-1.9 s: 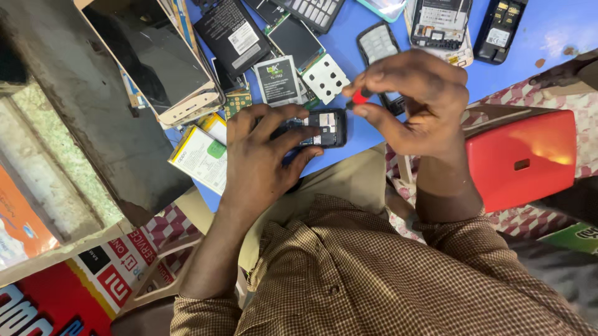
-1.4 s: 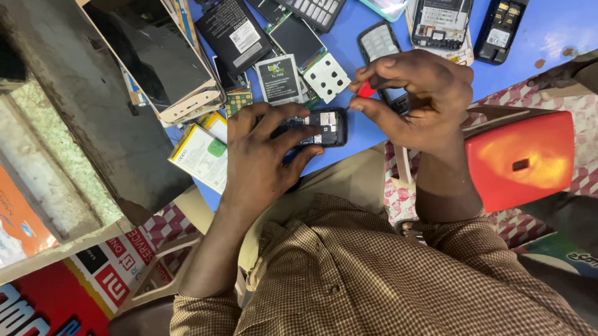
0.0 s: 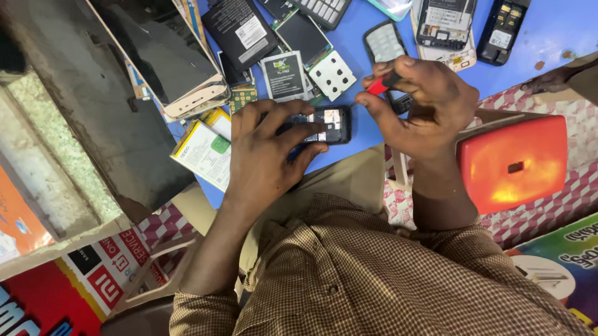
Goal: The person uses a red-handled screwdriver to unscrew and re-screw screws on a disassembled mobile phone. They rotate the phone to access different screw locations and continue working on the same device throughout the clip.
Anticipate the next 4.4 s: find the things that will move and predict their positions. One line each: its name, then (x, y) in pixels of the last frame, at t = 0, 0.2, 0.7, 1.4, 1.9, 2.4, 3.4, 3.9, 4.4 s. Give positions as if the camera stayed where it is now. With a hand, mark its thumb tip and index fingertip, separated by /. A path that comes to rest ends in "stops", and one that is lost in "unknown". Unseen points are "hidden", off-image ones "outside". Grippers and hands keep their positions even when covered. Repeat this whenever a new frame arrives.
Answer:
red-handled screwdriver: (377, 87) (369, 92) (371, 97) (367, 84) (371, 87) (364, 91) (366, 104) stops
right hand: (359, 97)/(399, 60) (354, 103)/(388, 77) (363, 99)/(394, 69) (353, 84)/(383, 57) (355, 91)/(390, 63) (354, 96)/(372, 73) (353, 119)/(386, 96) (376, 110)/(399, 90) (366, 116)/(397, 89)

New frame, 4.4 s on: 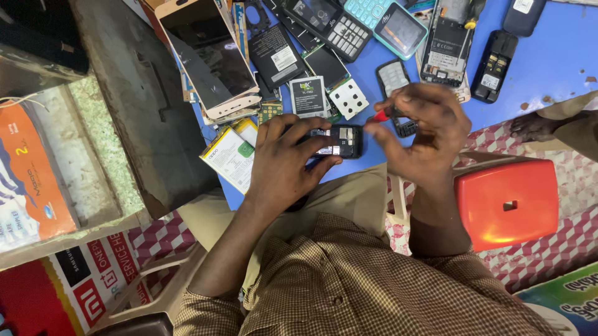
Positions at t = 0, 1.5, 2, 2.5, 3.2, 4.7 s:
left hand: (339, 165)/(330, 145) (338, 164)/(331, 145) (337, 163)/(331, 144) (335, 162)/(329, 144) (373, 162)/(351, 122) (366, 152)/(351, 125)
right hand: (378, 129)/(405, 106) (379, 114)/(399, 90) (369, 119)/(388, 91) (365, 117)/(388, 91) (362, 120)/(387, 97) (368, 117)/(396, 92)

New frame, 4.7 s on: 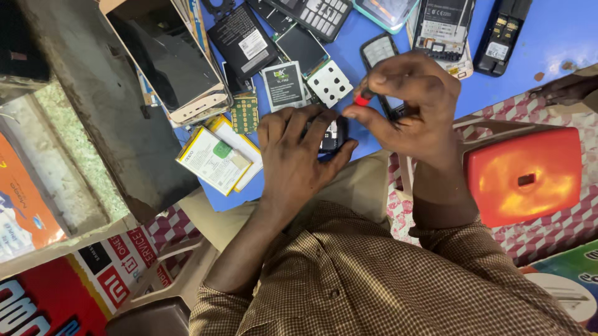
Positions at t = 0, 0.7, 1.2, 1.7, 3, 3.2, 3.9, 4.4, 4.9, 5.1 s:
right hand: (348, 107)/(375, 79) (353, 114)/(358, 81) (358, 111)/(374, 78) (363, 109)/(379, 77) (350, 114)/(372, 90) (353, 114)/(369, 91) (356, 119)/(382, 87) (353, 118)/(377, 81) (355, 117)/(381, 83) (357, 118)/(384, 81)

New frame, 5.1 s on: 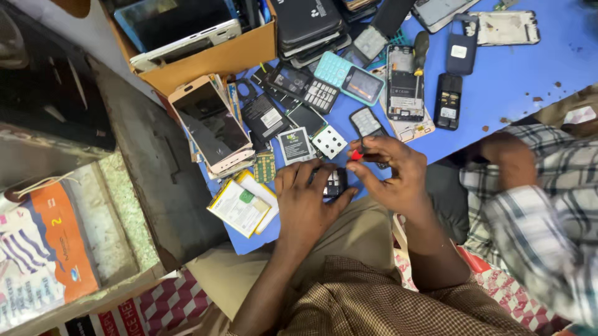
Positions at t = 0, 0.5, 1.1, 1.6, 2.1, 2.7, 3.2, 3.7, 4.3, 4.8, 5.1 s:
red-handled screwdriver: (356, 155) (355, 153) (344, 160) (353, 149) (348, 139) (357, 134) (356, 133) (364, 135) (359, 139) (353, 139) (349, 134)
left hand: (354, 192)/(332, 168) (354, 193)/(332, 168) (353, 192)/(329, 169) (356, 191)/(327, 160) (349, 188)/(322, 159) (336, 188)/(322, 161) (336, 189)/(321, 159) (328, 191)/(306, 166) (328, 191)/(301, 171) stops
right hand: (351, 165)/(367, 138) (350, 158)/(364, 138) (338, 166)/(348, 149) (353, 154)/(364, 132) (348, 147)/(360, 121) (348, 142)/(373, 113) (348, 139)/(373, 110) (358, 141)/(385, 120) (363, 142)/(380, 122) (346, 145)/(365, 123) (349, 140)/(361, 115)

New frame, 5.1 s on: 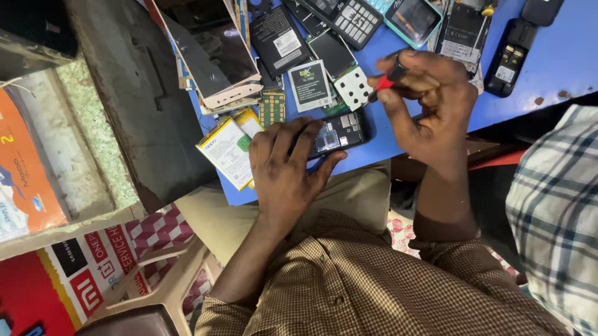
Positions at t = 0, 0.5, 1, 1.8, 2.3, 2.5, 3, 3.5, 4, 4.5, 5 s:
red-handled screwdriver: (385, 82) (391, 84) (394, 83) (396, 80) (399, 77) (397, 77) (395, 75) (397, 77) (393, 79) (394, 83) (389, 91)
right hand: (382, 91)/(410, 58) (383, 89)/(421, 61) (383, 92)/(423, 58) (388, 94)/(425, 51) (390, 95)/(428, 49) (390, 94)/(427, 50) (388, 92)/(421, 50) (388, 91)/(423, 48) (381, 93)/(419, 48) (381, 99)/(428, 58) (378, 106)/(418, 70)

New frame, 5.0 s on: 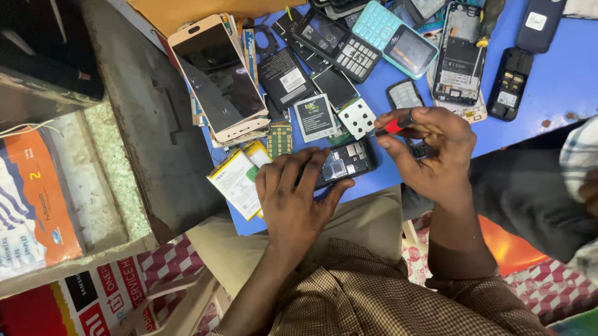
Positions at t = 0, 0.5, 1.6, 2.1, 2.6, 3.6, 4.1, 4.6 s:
red-handled screwdriver: (392, 126) (393, 121) (390, 113) (388, 122) (379, 141) (368, 128) (369, 129) (372, 141)
small black phone with open back: (342, 162) (341, 164) (338, 164) (336, 167) (324, 172) stops
left hand: (351, 183)/(321, 152) (351, 184)/(323, 153) (352, 184)/(321, 151) (353, 185)/(323, 150) (339, 193)/(317, 153) stops
right hand: (383, 139)/(419, 108) (382, 132)/(418, 100) (385, 117)/(411, 100) (384, 129)/(408, 111) (382, 143)/(407, 128) (359, 135)/(376, 102) (366, 139)/(383, 109) (374, 150)/(383, 130)

